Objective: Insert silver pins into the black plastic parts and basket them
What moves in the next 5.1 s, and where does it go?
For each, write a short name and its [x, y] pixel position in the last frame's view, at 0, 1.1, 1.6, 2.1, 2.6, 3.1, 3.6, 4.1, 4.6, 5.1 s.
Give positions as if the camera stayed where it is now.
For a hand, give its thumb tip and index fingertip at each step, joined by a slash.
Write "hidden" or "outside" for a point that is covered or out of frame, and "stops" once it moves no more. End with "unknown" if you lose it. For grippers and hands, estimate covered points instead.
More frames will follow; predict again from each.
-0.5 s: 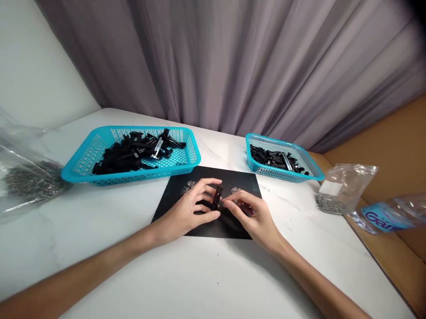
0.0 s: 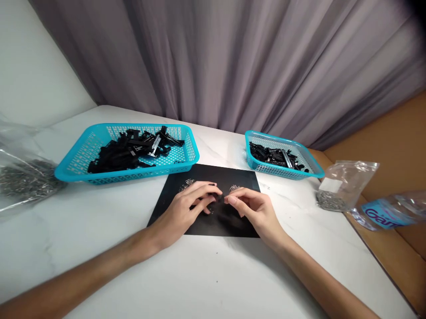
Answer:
black plastic part: [214, 200] [218, 206] [218, 207] [218, 210] [216, 207] [213, 204] [210, 205] [207, 193] [210, 197] [212, 199]
thin flat metal tool: hidden hidden hidden hidden hidden [239, 211] [230, 217] [263, 218] [260, 235] [245, 216]
left hand: [213, 197]/[220, 196] [218, 223]/[223, 187] [215, 222]/[224, 188] [214, 223]/[226, 193] [213, 220]/[220, 191] [215, 220]/[217, 188] [209, 220]/[213, 189] [218, 208]/[210, 183] [219, 214]/[212, 185] [219, 218]/[215, 187]
right hand: [230, 199]/[226, 204] [228, 225]/[220, 223] [222, 227]/[219, 228] [221, 229]/[221, 230] [221, 221]/[224, 222] [236, 210]/[232, 216] [227, 221]/[218, 227] [270, 223]/[256, 214] [255, 235]/[249, 224] [261, 231]/[249, 227]

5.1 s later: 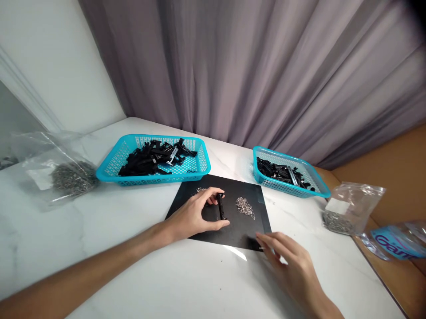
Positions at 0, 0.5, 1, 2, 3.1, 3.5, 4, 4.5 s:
black plastic part: [221, 206] [221, 208] [221, 210] [224, 216] [224, 220] stops
thin flat metal tool: [250, 226] [237, 206] [241, 207] [244, 206] [241, 212] [238, 214] [239, 218] [242, 212]
left hand: [227, 225]/[224, 196] [226, 226]/[226, 197] [226, 228]/[226, 198] [225, 235]/[229, 202] [225, 237]/[231, 206] [224, 239]/[230, 205] [226, 240]/[230, 204] [226, 242]/[231, 203]
right hand: [266, 243]/[254, 237] [231, 205]/[229, 208] [234, 206]/[235, 210] [236, 206]/[236, 205] [235, 208]/[231, 210] [237, 210]/[230, 210] [239, 212]/[231, 210] [237, 210]/[233, 211]

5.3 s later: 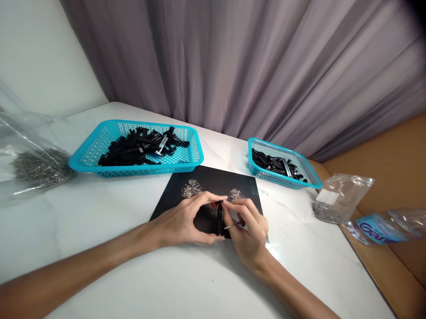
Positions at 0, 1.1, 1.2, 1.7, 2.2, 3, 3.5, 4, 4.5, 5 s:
black plastic part: [220, 218] [216, 219] [216, 219] [216, 215] [216, 217] [218, 217] [230, 195] hidden hidden hidden
thin flat metal tool: [233, 225] [237, 206] [237, 206] [238, 205] [234, 204] [232, 203] [227, 213] [222, 223] [218, 232] [231, 214]
left hand: [219, 238]/[225, 199] [215, 234]/[222, 204] [214, 234]/[222, 205] [217, 236]/[223, 199] [215, 235]/[223, 203] [216, 234]/[224, 203] [220, 228]/[218, 185] [161, 142]/[156, 136] [163, 142]/[158, 141] [187, 136]/[177, 132]
right hand: [229, 208]/[224, 208] [222, 204]/[225, 208] [221, 204]/[225, 209] [240, 196]/[232, 209] [232, 203]/[225, 206] [237, 195]/[229, 207] [237, 198]/[234, 194] [237, 197]/[230, 192] [217, 220]/[210, 219] [232, 207]/[225, 212]

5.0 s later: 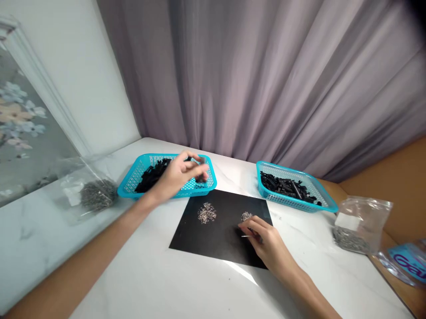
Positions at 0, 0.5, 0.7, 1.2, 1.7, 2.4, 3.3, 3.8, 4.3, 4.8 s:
black plastic part: [200, 170] [226, 221] [232, 220] [234, 224] [235, 224] [235, 226] [232, 226] [231, 223] [230, 225] [228, 217]
thin flat metal tool: [248, 236] [252, 225] [251, 224] hidden hidden hidden [259, 225] [248, 233] [248, 237] [271, 226]
left hand: [208, 167]/[200, 163] [236, 216]/[233, 211] [240, 237]/[238, 208] [236, 216]/[236, 220] [240, 245]/[242, 210] [236, 242]/[244, 211] [234, 241]/[239, 210] [234, 240]/[236, 209] [233, 238]/[235, 210] [234, 233]/[233, 205]
right hand: [248, 228]/[241, 233] [244, 226]/[244, 230] [245, 225]/[244, 228] [247, 224]/[245, 227] [245, 232]/[244, 234] [242, 239]/[240, 245] [256, 220]/[255, 239] [256, 227]/[245, 235] [252, 235]/[238, 241] [274, 230]/[265, 229]

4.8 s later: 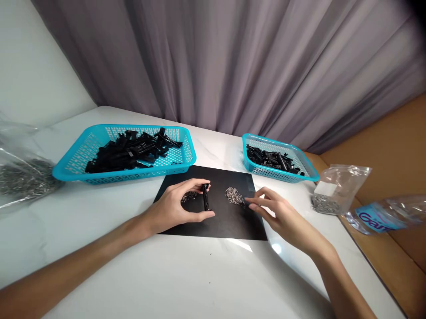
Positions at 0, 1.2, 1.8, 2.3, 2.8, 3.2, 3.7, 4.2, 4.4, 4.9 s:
black plastic part: [206, 198] [215, 213] stops
thin flat metal tool: [252, 203] [241, 208] hidden hidden hidden hidden [232, 196] [229, 203] [228, 204] hidden
left hand: [212, 214]/[211, 184] [219, 234]/[221, 200] [220, 235]/[219, 203] [223, 237]/[218, 205] [221, 236]/[218, 204] [220, 237]/[218, 207] [219, 235]/[219, 207] [219, 236]/[218, 207] [220, 236]/[219, 208] [218, 233]/[218, 206]
right hand: [255, 206]/[246, 206] [237, 206]/[235, 209] [225, 199]/[225, 202] [221, 203]/[221, 207] [225, 205]/[217, 206] [221, 202]/[220, 203] [234, 188]/[228, 198] [232, 194]/[227, 203] [230, 195]/[223, 205] [224, 209]/[226, 212]

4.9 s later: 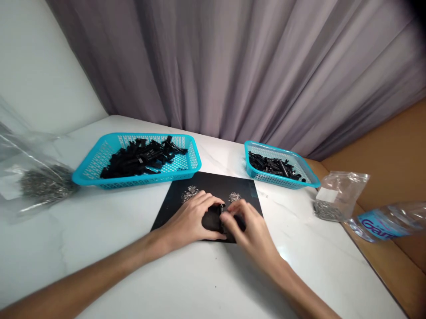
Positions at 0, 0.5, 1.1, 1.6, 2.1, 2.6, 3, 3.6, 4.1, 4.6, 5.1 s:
black plastic part: [222, 219] [275, 166] hidden hidden hidden hidden hidden hidden hidden hidden hidden
black plastic part: hidden hidden hidden [132, 140] [192, 178] [198, 197] [205, 206] [209, 206] [210, 222] [208, 213] [210, 219]
left hand: [224, 237]/[224, 210] [149, 150]/[143, 151] [137, 151]/[132, 148] [142, 129]/[145, 136] [192, 182]/[180, 183] [202, 201]/[206, 184] [207, 198]/[213, 189] [207, 195]/[216, 199] [214, 239]/[209, 232] [213, 220]/[213, 219] [215, 229]/[216, 215]
right hand: [229, 213]/[231, 216] [274, 174]/[275, 172] [259, 188]/[259, 188] [230, 207]/[226, 208] [197, 221]/[191, 212] [218, 214]/[213, 215] [224, 211]/[222, 213] [224, 213]/[223, 211] [234, 206]/[229, 208] [221, 220]/[221, 217] [230, 212]/[222, 210]

